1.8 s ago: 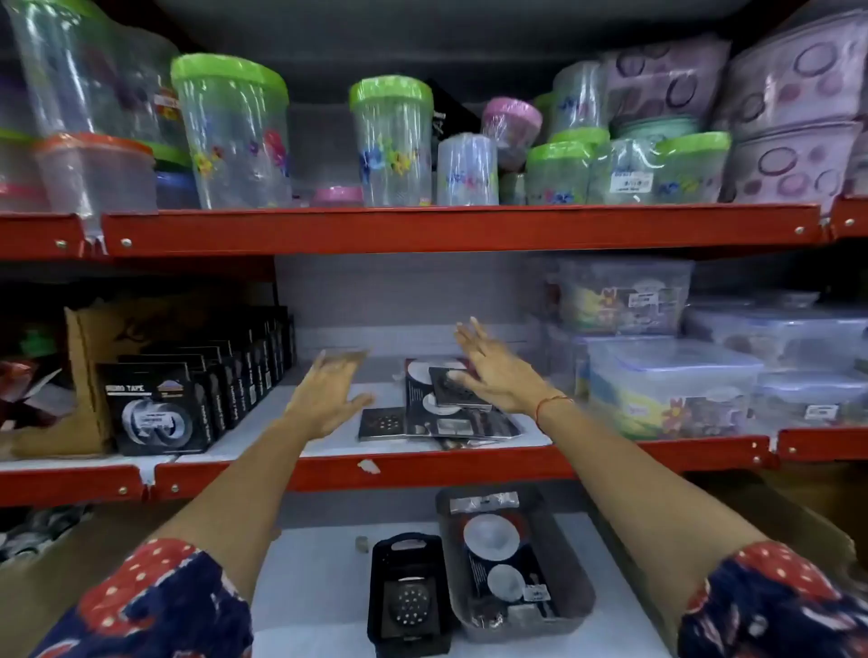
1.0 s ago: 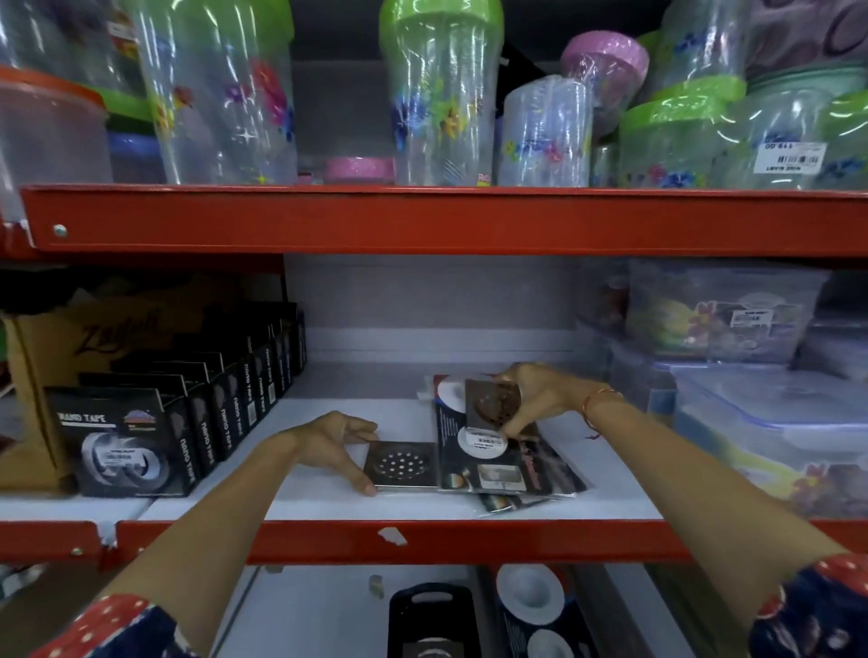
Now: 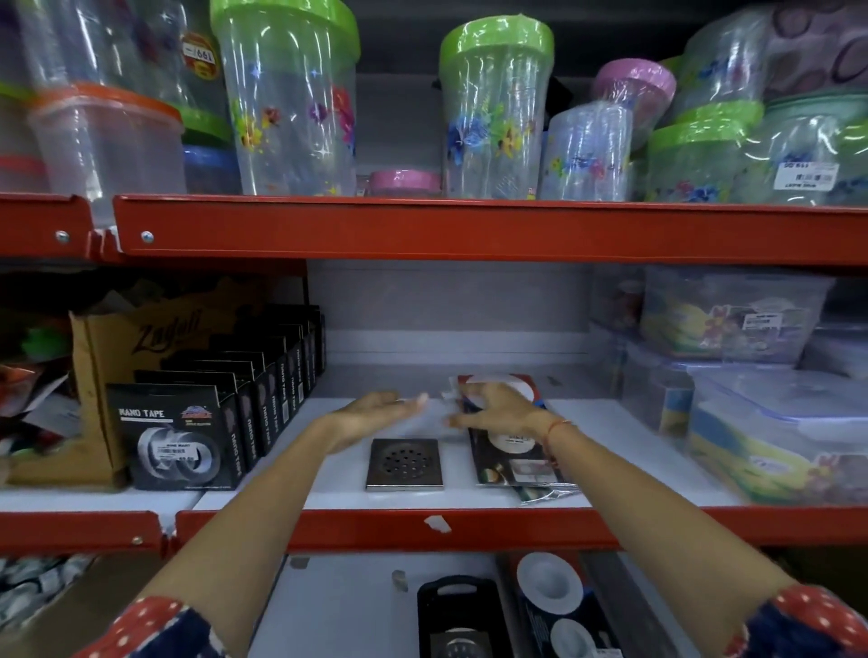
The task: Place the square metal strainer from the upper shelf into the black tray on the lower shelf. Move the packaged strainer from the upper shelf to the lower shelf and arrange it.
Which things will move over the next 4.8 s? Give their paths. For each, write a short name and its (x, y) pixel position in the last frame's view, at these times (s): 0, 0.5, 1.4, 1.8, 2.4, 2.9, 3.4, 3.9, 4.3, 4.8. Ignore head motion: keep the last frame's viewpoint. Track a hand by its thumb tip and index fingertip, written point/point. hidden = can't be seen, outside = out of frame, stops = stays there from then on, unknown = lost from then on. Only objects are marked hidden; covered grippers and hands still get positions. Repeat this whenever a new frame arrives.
square metal strainer: (404, 461) (404, 461) (403, 470) (400, 466) (444, 543) (468, 641) (455, 649) (459, 652) stops
packaged sink strainer: (511, 438) (532, 433) (552, 435) stops
left hand: (434, 399)/(404, 394) (498, 368)/(515, 416) (360, 491)/(345, 460) (355, 491)/(340, 459) (352, 498)/(335, 469) (350, 491)/(340, 459) (344, 493)/(345, 448) (342, 492)/(343, 450) (343, 491)/(338, 457) (342, 490)/(342, 450)
right hand: (443, 422)/(455, 389) (555, 424)/(574, 417) (420, 476)/(421, 436) (394, 491)/(396, 434) (448, 589)/(425, 490) outside/(457, 596) outside/(451, 624) outside/(425, 618) (415, 493)/(407, 487) (398, 490)/(399, 437)

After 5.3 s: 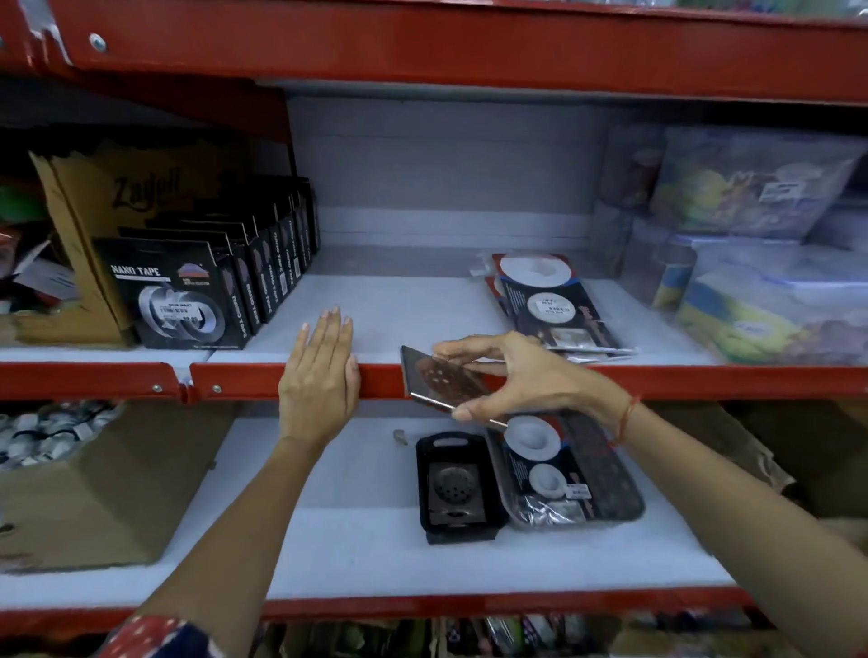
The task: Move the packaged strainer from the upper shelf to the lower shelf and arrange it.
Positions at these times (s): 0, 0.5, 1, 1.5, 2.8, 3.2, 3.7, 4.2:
square metal strainer: (445, 384) (453, 463) (453, 489) (455, 482) stops
packaged sink strainer: (548, 305) (548, 305) (548, 305) (548, 305) (582, 331) (630, 484) (617, 548) (568, 482)
left hand: (348, 351)/(340, 320) (350, 351)/(351, 317) (357, 361)/(349, 317) (360, 357)/(353, 325) (542, 312)/(528, 299) (586, 469)/(555, 407) (548, 511)/(548, 506) (510, 435)/(519, 465)
right hand: (455, 417)/(436, 353) (451, 495)/(445, 441) (453, 508)/(447, 467) (462, 476)/(455, 449) (634, 311)/(626, 299) (705, 456)/(682, 428) (682, 515)/(665, 510) (615, 449)/(607, 459)

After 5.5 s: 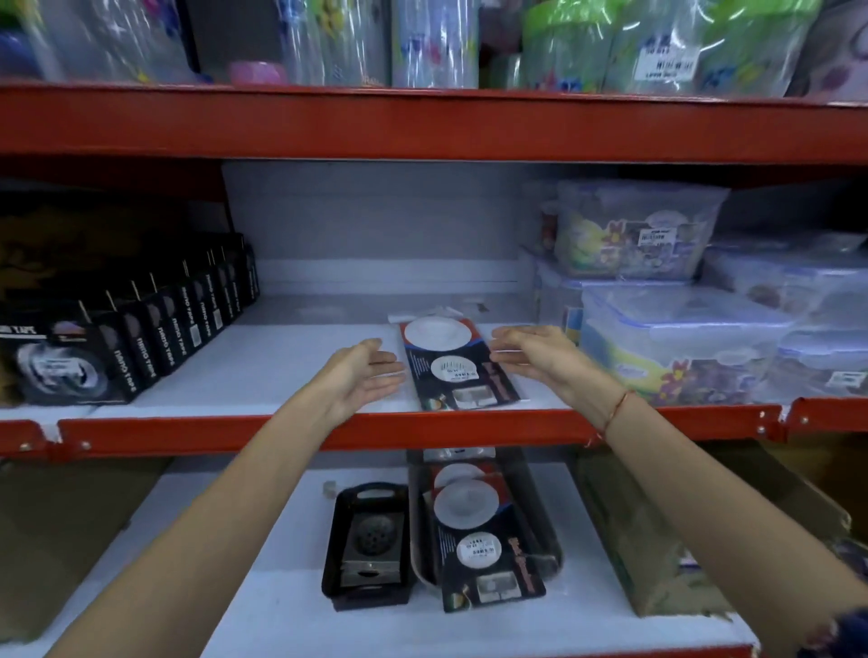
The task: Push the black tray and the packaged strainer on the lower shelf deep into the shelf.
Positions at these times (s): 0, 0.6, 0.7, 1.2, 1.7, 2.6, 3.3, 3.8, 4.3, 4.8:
square metal strainer: (373, 537) (373, 537) (373, 537) (373, 537) hidden hidden (378, 553) (386, 574) (368, 574) (368, 574)
packaged sink strainer: (453, 365) (452, 360) (453, 355) (477, 432) (510, 621) (497, 535) (502, 538) (502, 538) (500, 539) (486, 519)
left hand: (385, 345)/(400, 361) (379, 309)/(390, 340) (376, 301)/(390, 333) (364, 362)/(396, 394) (367, 538)/(406, 569) (433, 484)/(448, 506) (350, 583)/(359, 524) (343, 564)/(347, 564) (440, 498)/(436, 485) (447, 492)/(444, 484)
right hand: (500, 338)/(493, 340) (492, 315)/(490, 329) (497, 308)/(495, 320) (551, 375)/(541, 387) (602, 543)/(579, 546) (538, 495)/(536, 499) (392, 575)/(388, 534) (396, 569)/(398, 566) (515, 487)/(520, 496) (507, 475)/(511, 481)

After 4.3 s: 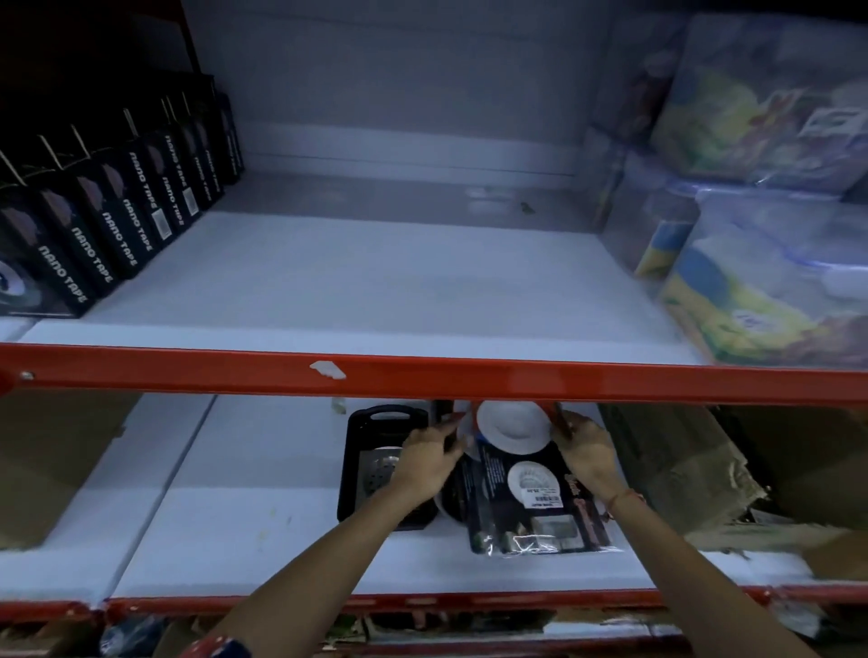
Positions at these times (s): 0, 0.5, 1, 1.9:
packaged sink strainer: (532, 479) (514, 453) (504, 457) (525, 540)
black plastic tray: (382, 467) (382, 467) (382, 467) (382, 545)
grey plastic tray: (495, 468) (508, 469) (505, 466) (524, 507)
left hand: (471, 437)/(464, 418) (473, 424)/(469, 413) (475, 462)/(455, 438) (435, 637)/(408, 578)
right hand: (551, 426)/(554, 433) (540, 409)/(542, 413) (519, 452)/(528, 420) outside/(496, 594)

